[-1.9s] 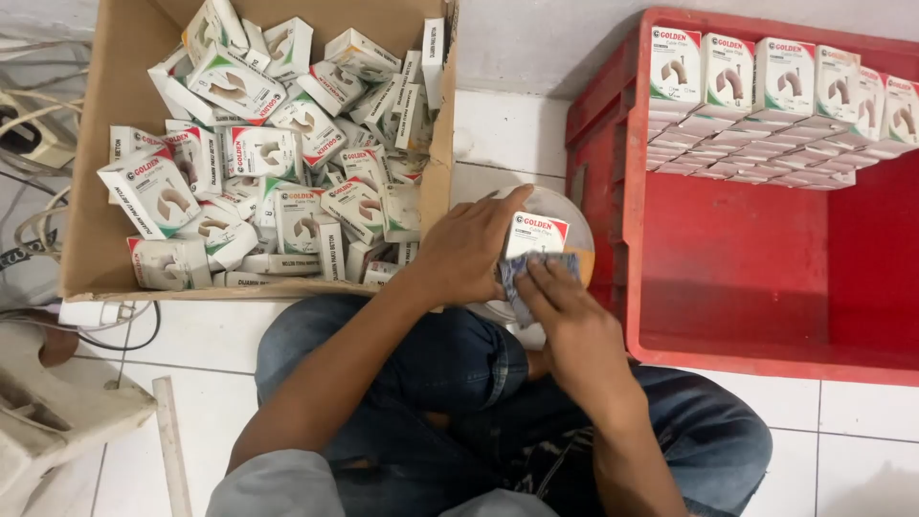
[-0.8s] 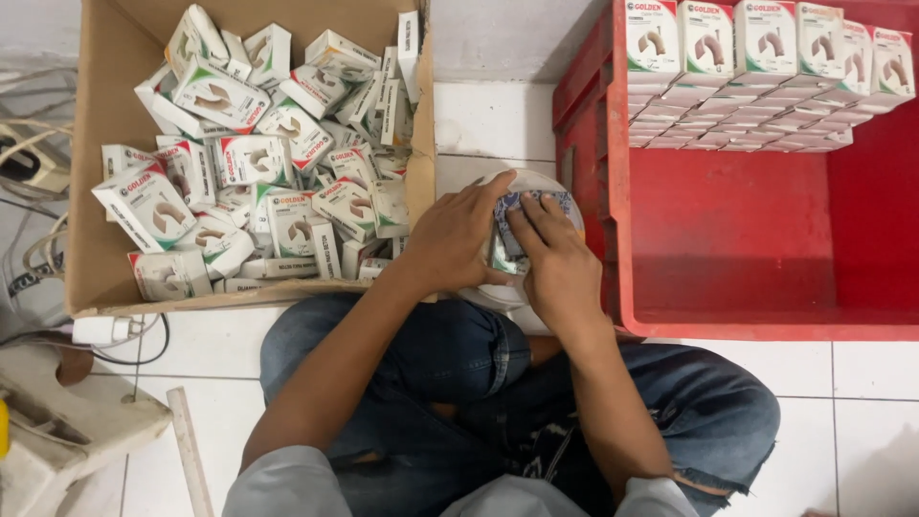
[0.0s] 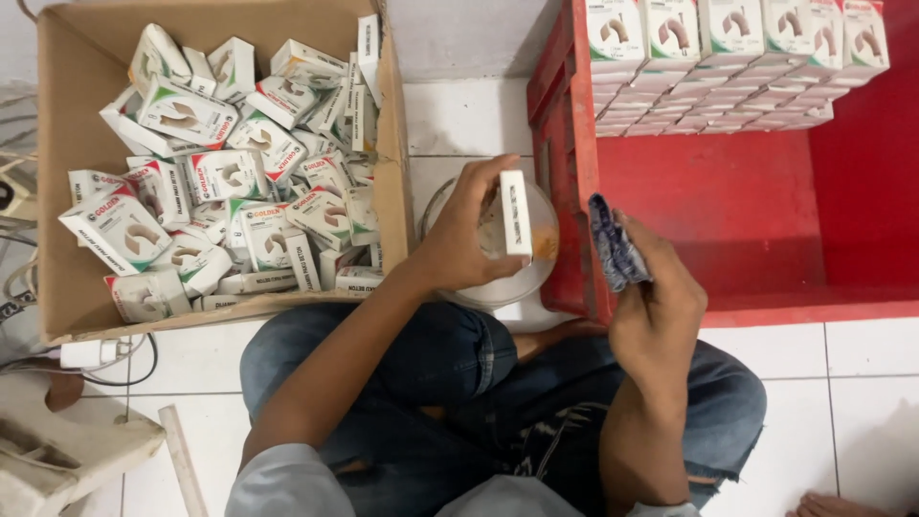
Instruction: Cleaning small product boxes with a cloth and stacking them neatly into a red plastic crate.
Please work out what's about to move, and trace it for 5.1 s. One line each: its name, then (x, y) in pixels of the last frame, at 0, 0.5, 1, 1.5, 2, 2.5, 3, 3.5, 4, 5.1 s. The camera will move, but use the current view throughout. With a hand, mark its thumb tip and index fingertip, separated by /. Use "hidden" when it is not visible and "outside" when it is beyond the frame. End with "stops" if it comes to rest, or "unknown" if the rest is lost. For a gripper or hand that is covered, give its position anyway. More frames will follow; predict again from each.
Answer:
blue patterned cloth: (616, 247) (487, 246) (491, 221) (491, 207) (535, 250) (488, 203) (497, 210) stops
small white Golden box: (513, 215) (483, 220) (470, 242) (469, 241) (476, 256) (464, 276) (762, 230) (885, 151) (841, 111) hidden
left hand: (536, 265)/(514, 156) (466, 278)/(465, 192) (467, 284)/(470, 189) (470, 282)/(460, 169) (457, 305)/(463, 197) (452, 331)/(447, 219) (735, 266)/(737, 174) (838, 193)/(856, 195) (810, 164)/(817, 131) (738, 154)/(792, 96)
right hand: (633, 266)/(620, 223) (498, 267)/(469, 245) (494, 238)/(464, 213) (498, 224)/(466, 202) (559, 267)/(524, 236) (515, 204)/(501, 156) (776, 265)/(801, 253) (890, 154)/(912, 162) (862, 129)/(858, 117) (857, 156)/(854, 158)

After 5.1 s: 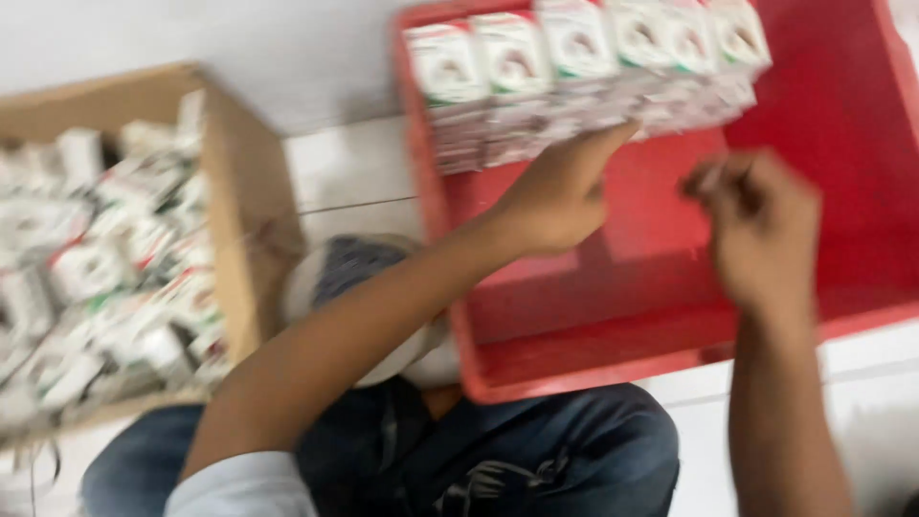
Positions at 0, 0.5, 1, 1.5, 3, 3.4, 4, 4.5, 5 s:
blue patterned cloth: (352, 266) (352, 266) (352, 266) (352, 266) (349, 348) (343, 302) (349, 342) (353, 327) (346, 310)
small white Golden box: (141, 237) (141, 237) (203, 204) (172, 197) (412, 269) (404, 246) (407, 264) stops
left hand: (591, 192)/(636, 121) (90, 286)/(56, 254) (67, 247)/(45, 240) (7, 255)/outside (322, 356)/(288, 263) (323, 348)/(285, 250) (316, 358)/(288, 260) (318, 359)/(304, 262) (328, 359)/(305, 264)
right hand: (712, 184)/(705, 189) (218, 317)/(193, 305) (103, 269)/(124, 248) (89, 242)/(101, 215) (371, 371)/(328, 353) (355, 320)/(322, 296) (364, 368)/(330, 340) (358, 348)/(331, 321) (363, 329)/(327, 301)

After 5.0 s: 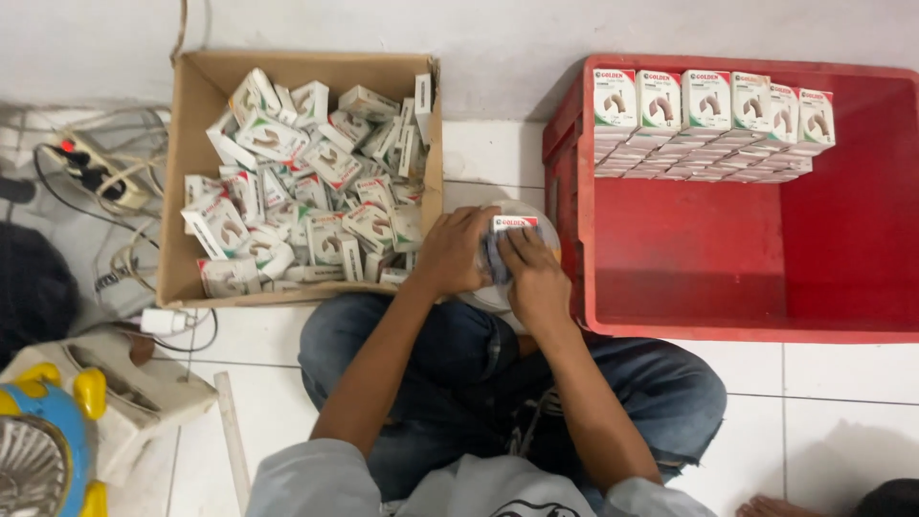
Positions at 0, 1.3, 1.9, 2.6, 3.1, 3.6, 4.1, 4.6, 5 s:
blue patterned cloth: (503, 251) (507, 264) (509, 240) (513, 249) (510, 250) (508, 272) (529, 288) (591, 245) (524, 272)
small white Golden box: (515, 233) (514, 236) (506, 236) (518, 231) (518, 232) (517, 238) (523, 245) (544, 249) (513, 243)
left hand: (489, 281)/(498, 211) (487, 285)/(499, 215) (499, 279)/(504, 212) (497, 277)/(505, 214) (497, 281)/(507, 215) (490, 270)/(506, 213) (511, 288)/(529, 215) (542, 286)/(557, 210) (507, 281)/(506, 209)
right hand: (518, 265)/(499, 240) (521, 281)/(503, 252) (525, 250)/(504, 233) (528, 261)/(510, 238) (525, 265)/(505, 241) (524, 280)/(500, 260) (558, 299)/(524, 275) (605, 267)/(591, 232) (550, 282)/(522, 259)

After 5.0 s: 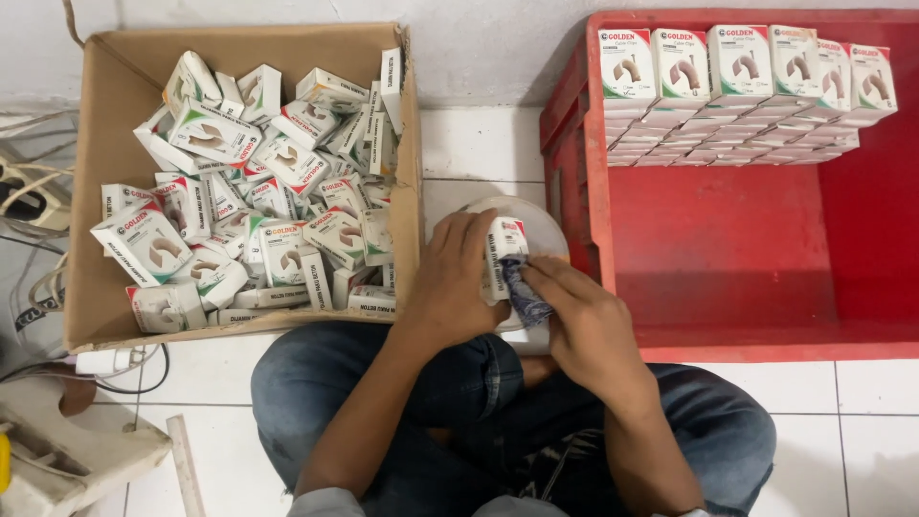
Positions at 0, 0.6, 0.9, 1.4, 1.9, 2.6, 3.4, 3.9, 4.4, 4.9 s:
blue patterned cloth: (523, 290) (510, 292) (505, 279) (501, 303) (499, 292) (504, 300) (504, 301) (503, 304) (512, 282) (504, 297)
left hand: (501, 301)/(496, 209) (491, 315)/(491, 226) (494, 324)/(493, 226) (479, 307)/(496, 218) (481, 308)/(492, 220) (485, 315)/(492, 221) (484, 311)/(497, 225) (483, 311)/(496, 224) (493, 322)/(494, 223) (483, 311)/(496, 224)
right hand: (557, 302)/(519, 274) (529, 307)/(495, 287) (527, 301)/(500, 270) (524, 325)/(488, 300) (523, 307)/(485, 285) (518, 325)/(502, 291) (532, 314)/(491, 297) (529, 315)/(496, 293) (538, 302)/(507, 272) (525, 328)/(501, 290)

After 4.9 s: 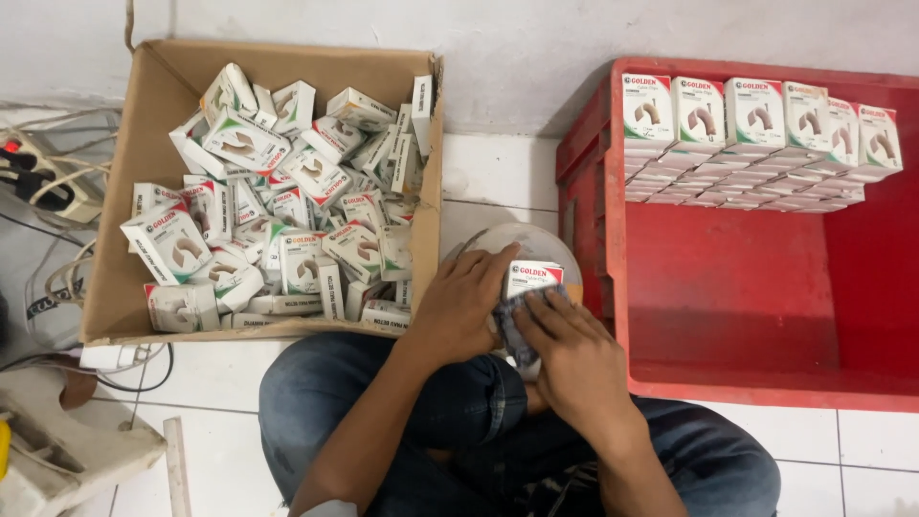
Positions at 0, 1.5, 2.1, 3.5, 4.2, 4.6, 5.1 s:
blue patterned cloth: (520, 319) (517, 310) (516, 318) (518, 311) (517, 329) (519, 326) (562, 288)
small white Golden box: (534, 283) (534, 279) (534, 280) (534, 280) (533, 284) (534, 284) (523, 309)
right hand: (539, 351)/(517, 311) (536, 326)/(505, 296) (544, 337)/(506, 313) (542, 331)/(506, 300) (540, 358)/(514, 322) (540, 357)/(515, 320) (589, 323)/(566, 284)

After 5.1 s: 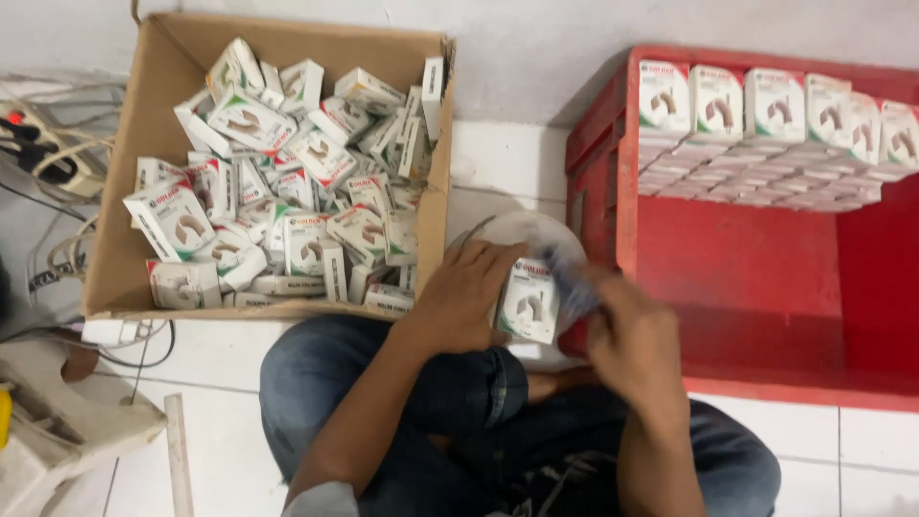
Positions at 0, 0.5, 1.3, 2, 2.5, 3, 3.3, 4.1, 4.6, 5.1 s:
blue patterned cloth: (570, 280) (558, 255) (558, 255) (558, 255) (558, 255) (558, 255) (558, 255) (558, 255) (576, 247) (606, 249)
small white Golden box: (530, 300) (519, 306) outside (864, 202) (893, 198) (882, 195) hidden hidden hidden hidden
small white Golden box: (358, 231) (358, 231) (358, 231) (358, 231) (358, 231) (358, 231) (358, 231) (353, 198) (336, 199) (507, 268)
left hand: (505, 337)/(525, 247) (509, 356)/(512, 258) (767, 297)/(789, 258) (687, 318)/(713, 289) (683, 327)/(715, 295) (739, 309)/(748, 303) (789, 308)/(791, 288) (364, 253)/(342, 207) (351, 242)/(299, 167) (487, 316)/(505, 222)
right hand: (597, 316)/(575, 275) (584, 297)/(573, 261) outside (894, 225)/(907, 237) (896, 211)/(904, 202) outside (877, 311)/(873, 290) (356, 214)/(354, 205) (462, 240)/(441, 207) (606, 283)/(595, 242)

